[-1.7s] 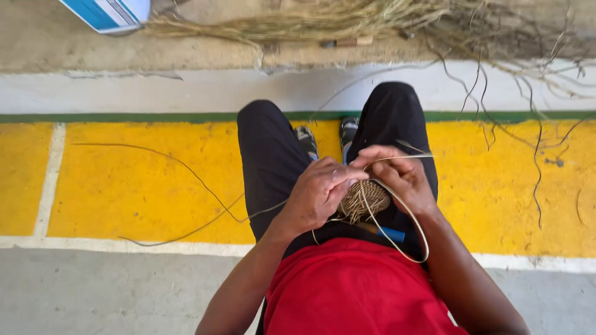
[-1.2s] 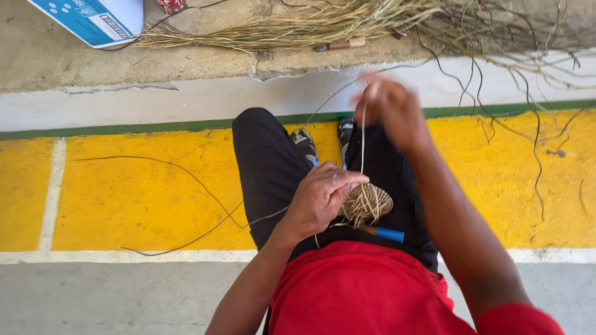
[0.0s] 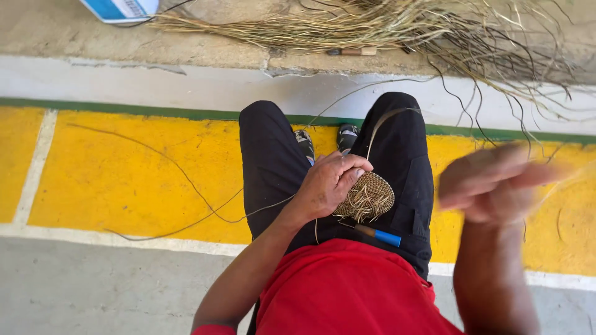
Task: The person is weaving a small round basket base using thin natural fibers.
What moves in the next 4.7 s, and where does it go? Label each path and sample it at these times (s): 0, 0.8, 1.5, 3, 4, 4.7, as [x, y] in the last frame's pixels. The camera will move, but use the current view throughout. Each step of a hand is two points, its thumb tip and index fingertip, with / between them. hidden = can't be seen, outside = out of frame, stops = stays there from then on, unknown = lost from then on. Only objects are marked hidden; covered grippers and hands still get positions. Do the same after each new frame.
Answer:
thin pale fiber strand: [380, 121] [426, 194] [355, 111] [389, 276] [383, 253] [433, 223]
left hand: [362, 170]/[368, 165] [359, 160]/[363, 157] [354, 162]/[359, 157] [356, 192]/[367, 184] [351, 187]/[360, 180] [356, 188]/[366, 180]
right hand: [515, 167]/[483, 170] [486, 214]/[477, 209] [377, 173]/[382, 170] [379, 144]/[376, 144] [364, 173]/[356, 168] [374, 172]/[367, 167]

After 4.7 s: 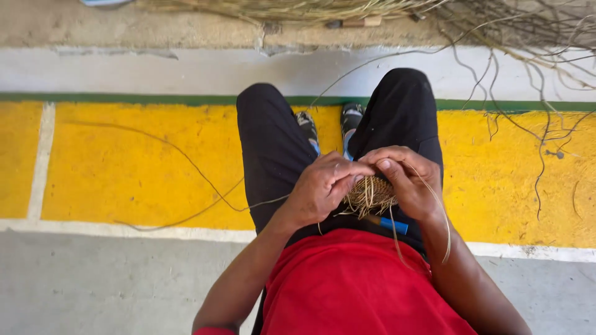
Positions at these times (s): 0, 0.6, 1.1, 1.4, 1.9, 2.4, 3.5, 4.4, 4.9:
small round woven basket base: [369, 192] [374, 192] [367, 182] [364, 187] [367, 180] [363, 180] [363, 185] [370, 198] [341, 209]
thin pale fiber strand: [442, 214] [414, 94] [413, 150] [411, 120] [437, 180] [358, 73] [405, 221] [410, 191] [395, 242]
left hand: [358, 177]/[369, 170] [359, 178]/[369, 170] [352, 159]/[366, 151] [368, 169]/[375, 152] [356, 144]/[364, 141] [354, 145]/[360, 137] [352, 167]/[369, 148] [356, 193]/[381, 174] [332, 227]/[328, 221]
right hand: [378, 160]/[370, 154] [393, 44]/[383, 47] [579, 213]/[582, 197] [384, 166]/[379, 167] [543, 241]/[538, 231] [377, 160]/[380, 155] [381, 163]/[376, 155] [375, 194]/[371, 180] [376, 232]/[371, 222]

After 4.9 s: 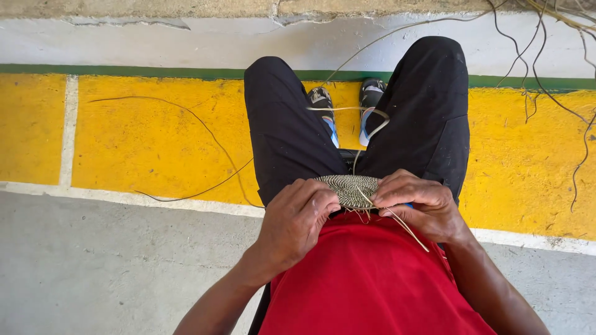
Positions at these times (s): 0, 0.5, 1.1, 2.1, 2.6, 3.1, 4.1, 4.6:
small round woven basket base: [349, 191] [349, 190] [358, 187] [349, 183] [348, 180] [347, 176] [360, 181] [376, 192]
thin pale fiber strand: [405, 228] [404, 236] [407, 229] [403, 218] [401, 217] [398, 217] [414, 226] [415, 199]
left hand: [337, 209]/[334, 202] [344, 214]/[341, 206] [357, 207]/[341, 195] [365, 198]/[346, 191] [365, 192]/[345, 189] [369, 187]/[345, 191] [365, 195]/[365, 184] [369, 187]/[372, 177]
right hand: [385, 216]/[380, 205] [382, 221]/[375, 212] [381, 218]/[373, 210] [381, 200]/[377, 192] [379, 197]/[377, 189] [377, 193]/[375, 184] [381, 205]/[382, 184] [387, 174]/[389, 176]

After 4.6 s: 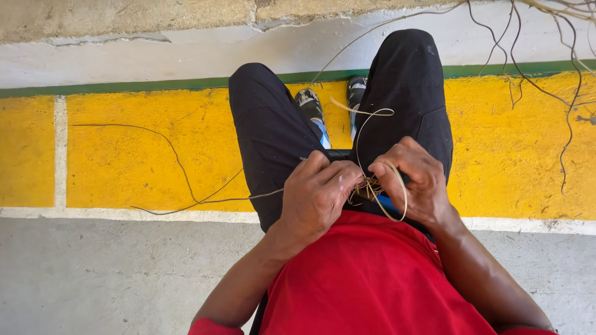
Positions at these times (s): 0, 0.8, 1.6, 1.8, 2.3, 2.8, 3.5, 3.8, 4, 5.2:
small round woven basket base: [363, 186] [367, 174] [370, 173] [370, 176] [370, 164] [370, 168] [363, 169] [359, 168] [363, 168] [364, 181]
thin pale fiber strand: [403, 191] [386, 203] [379, 135] [384, 125] [383, 70] [370, 76] [400, 83] [407, 102] [403, 104] [407, 167]
left hand: [356, 182]/[358, 172] [359, 167]/[378, 155] [357, 164]/[376, 154] [357, 157]/[372, 147] [358, 145]/[369, 137] [372, 130]/[356, 146] [365, 133]/[361, 136] [365, 133]/[372, 129] [357, 144]/[374, 125] [355, 172]/[353, 161]
right hand: [374, 167]/[376, 169] [380, 133]/[371, 133] [409, 52]/[398, 53] [435, 26]/[420, 31] [460, 143]/[455, 129] [427, 162]/[410, 161] [380, 154]/[385, 150] [378, 149]/[376, 145] [384, 152]/[380, 144] [389, 148]/[386, 142]

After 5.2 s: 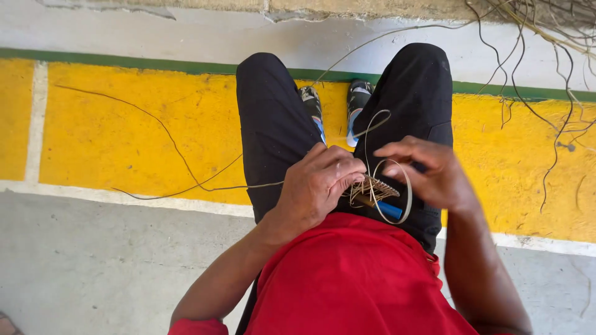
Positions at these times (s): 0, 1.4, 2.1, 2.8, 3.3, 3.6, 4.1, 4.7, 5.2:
small round woven basket base: [370, 189] [373, 182] [376, 181] [374, 180] [372, 180] [371, 177] [371, 175] stops
thin pale fiber strand: [405, 181] [432, 161] [409, 104] [396, 95] [384, 103] [425, 164] [386, 94] [399, 86] [417, 99]
left hand: [361, 179]/[362, 168] [363, 169]/[383, 160] [370, 162]/[383, 142] [386, 150]/[374, 153] [381, 154]/[378, 148] [380, 144]/[364, 153] [378, 149]/[379, 144] [369, 153]/[377, 142] [371, 158]/[382, 140]
right hand: [391, 162]/[387, 156] [401, 137]/[391, 125] [478, 1]/[459, 9] [397, 162]/[387, 159] [397, 154]/[387, 160] [534, 216]/[490, 204] [447, 173]/[452, 169] [394, 162]/[399, 157] [392, 166]/[397, 162]

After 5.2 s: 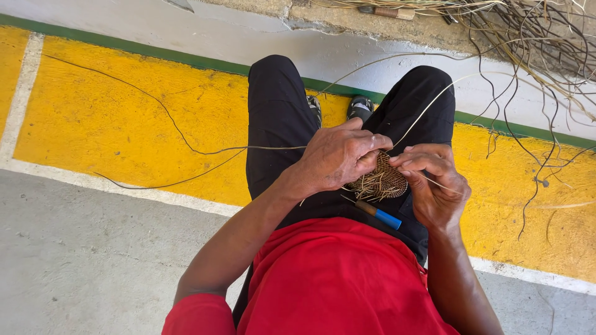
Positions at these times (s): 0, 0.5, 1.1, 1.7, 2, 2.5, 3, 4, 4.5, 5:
small round woven basket base: [378, 177] [377, 177] [377, 191] [384, 197] [382, 181] [381, 184] [377, 190] [378, 181] [371, 178] [365, 182]
thin pale fiber strand: [428, 107] [429, 114] [398, 246] [412, 171] [410, 109] [409, 120] [374, 143] [371, 123] [386, 107] [373, 110]
left hand: [375, 160]/[387, 144] [372, 159]/[387, 147] [366, 182]/[388, 162] [367, 186]/[388, 167] [375, 169]/[378, 160] [368, 178]/[373, 169] [365, 180]/[378, 170] [364, 174]/[376, 167] [360, 153]/[366, 151] [375, 155]/[365, 159]
right hand: [397, 169]/[402, 165] [391, 162]/[401, 161] [390, 187]/[391, 173] [435, 94]/[436, 97] [387, 152]/[385, 147] [389, 156]/[395, 174] [388, 108]/[381, 112] [380, 12]/[366, 22] [529, 168]/[517, 156] [388, 176]/[377, 175]

